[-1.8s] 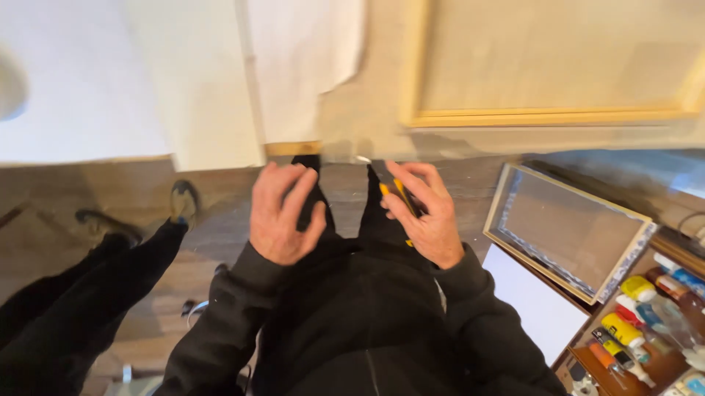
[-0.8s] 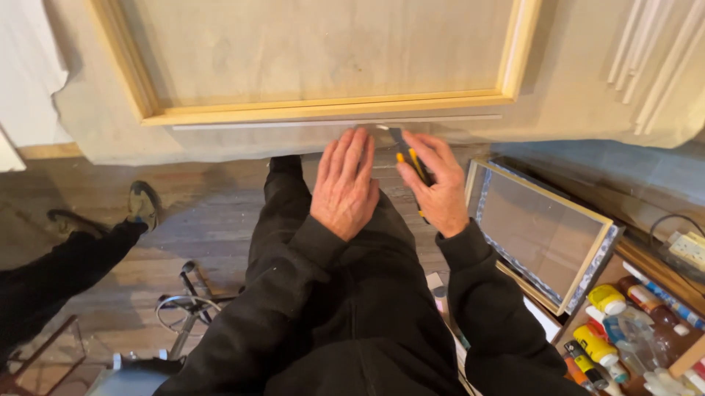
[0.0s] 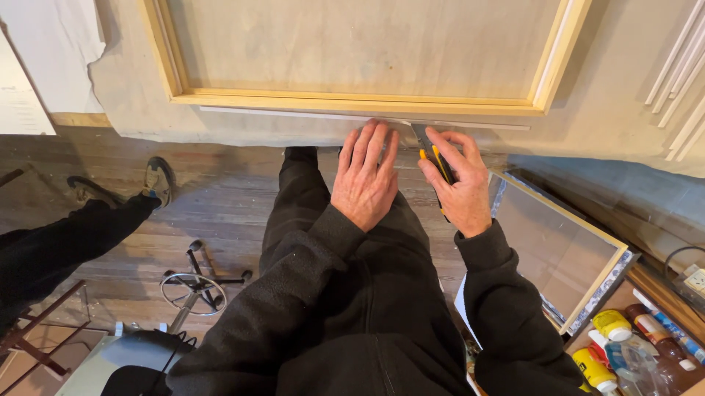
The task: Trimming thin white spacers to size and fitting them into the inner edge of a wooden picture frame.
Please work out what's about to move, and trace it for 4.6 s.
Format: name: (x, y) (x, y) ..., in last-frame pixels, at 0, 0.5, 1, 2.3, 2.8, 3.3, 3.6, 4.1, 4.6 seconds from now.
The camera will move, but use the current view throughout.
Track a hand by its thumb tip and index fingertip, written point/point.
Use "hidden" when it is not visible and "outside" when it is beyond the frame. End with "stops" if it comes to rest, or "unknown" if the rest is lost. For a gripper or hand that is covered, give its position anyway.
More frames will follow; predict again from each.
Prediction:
yellow and black utility knife: (435, 166) (435, 166) (436, 166) (615, 94) stops
left hand: (390, 168)/(396, 131) (390, 167)/(398, 125) (398, 170)/(400, 124) (405, 174)/(396, 126) (400, 175)/(397, 128) (408, 173)/(409, 127) (451, 181)/(468, 133) (449, 183)/(464, 132) (445, 183)/(464, 133)
right hand: (423, 158)/(430, 128) (421, 159)/(428, 128) (419, 160)/(426, 130) (575, 108)/(583, 100) (489, 132)/(485, 131) (506, 133)/(497, 130) (498, 128)/(494, 131) stops

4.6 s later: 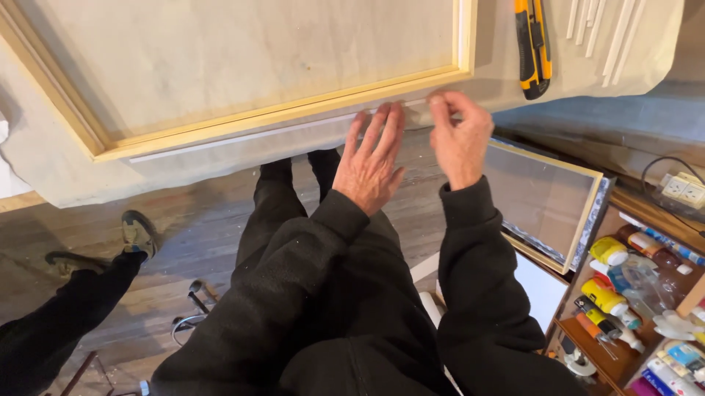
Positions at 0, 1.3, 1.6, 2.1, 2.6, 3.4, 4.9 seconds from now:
thin white spacer strip: (300, 126) (294, 126) (296, 125) (285, 127) (283, 130) (270, 125) (284, 115)
left hand: (400, 166)/(402, 113) (327, 178)/(315, 132) (323, 178)/(317, 133) (287, 184)/(270, 148) (260, 186)/(236, 145) (246, 182)/(230, 146) (269, 175)/(268, 150)
right hand: (436, 102)/(429, 103) (343, 119)/(339, 118) (342, 118)/(340, 116) (295, 133)/(294, 131) (254, 133)/(256, 133) (247, 135)/(249, 131) (167, 143)/(162, 139)

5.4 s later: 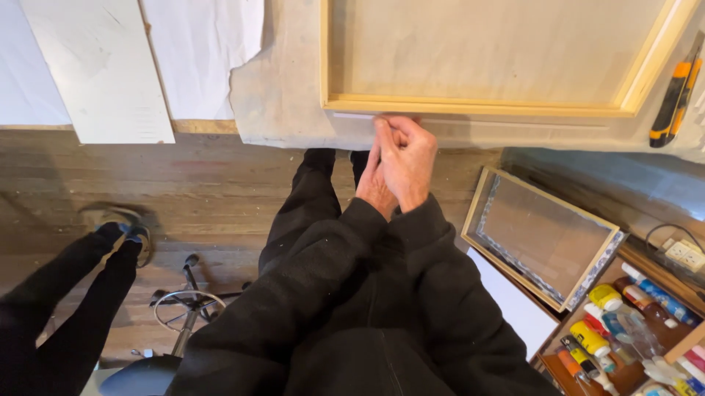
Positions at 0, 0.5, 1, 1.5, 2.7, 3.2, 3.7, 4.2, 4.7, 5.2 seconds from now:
thin white spacer strip: (469, 121) (480, 127) (479, 135) (515, 149) outside outside outside outside outside outside
left hand: (397, 170)/(403, 146) (405, 179)/(420, 146) (515, 154)/(532, 145) (563, 147)/(571, 149) outside outside outside outside outside outside
right hand: (382, 127)/(378, 122) (417, 134)/(412, 129) (530, 178)/(519, 180) (594, 170)/(588, 162) outside outside outside outside outside outside

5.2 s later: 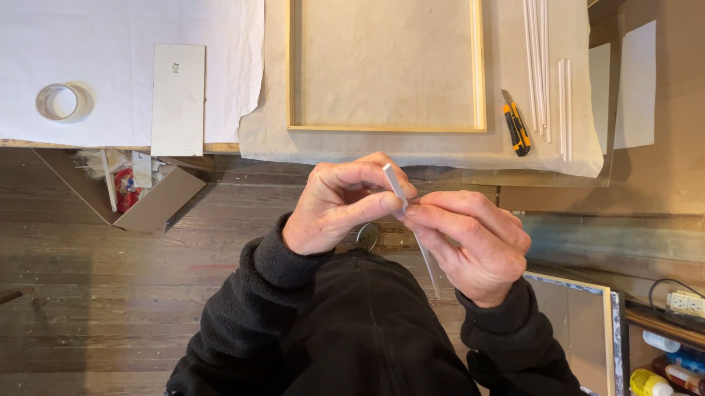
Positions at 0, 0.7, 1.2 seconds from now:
thin white spacer strip: (412, 224) (367, 186) (328, 148)
left hand: (396, 198)/(404, 196) (335, 154)/(349, 149) (387, 207)/(396, 196)
right hand: (410, 210)/(413, 210) (408, 254)/(413, 229) (404, 221)/(414, 211)

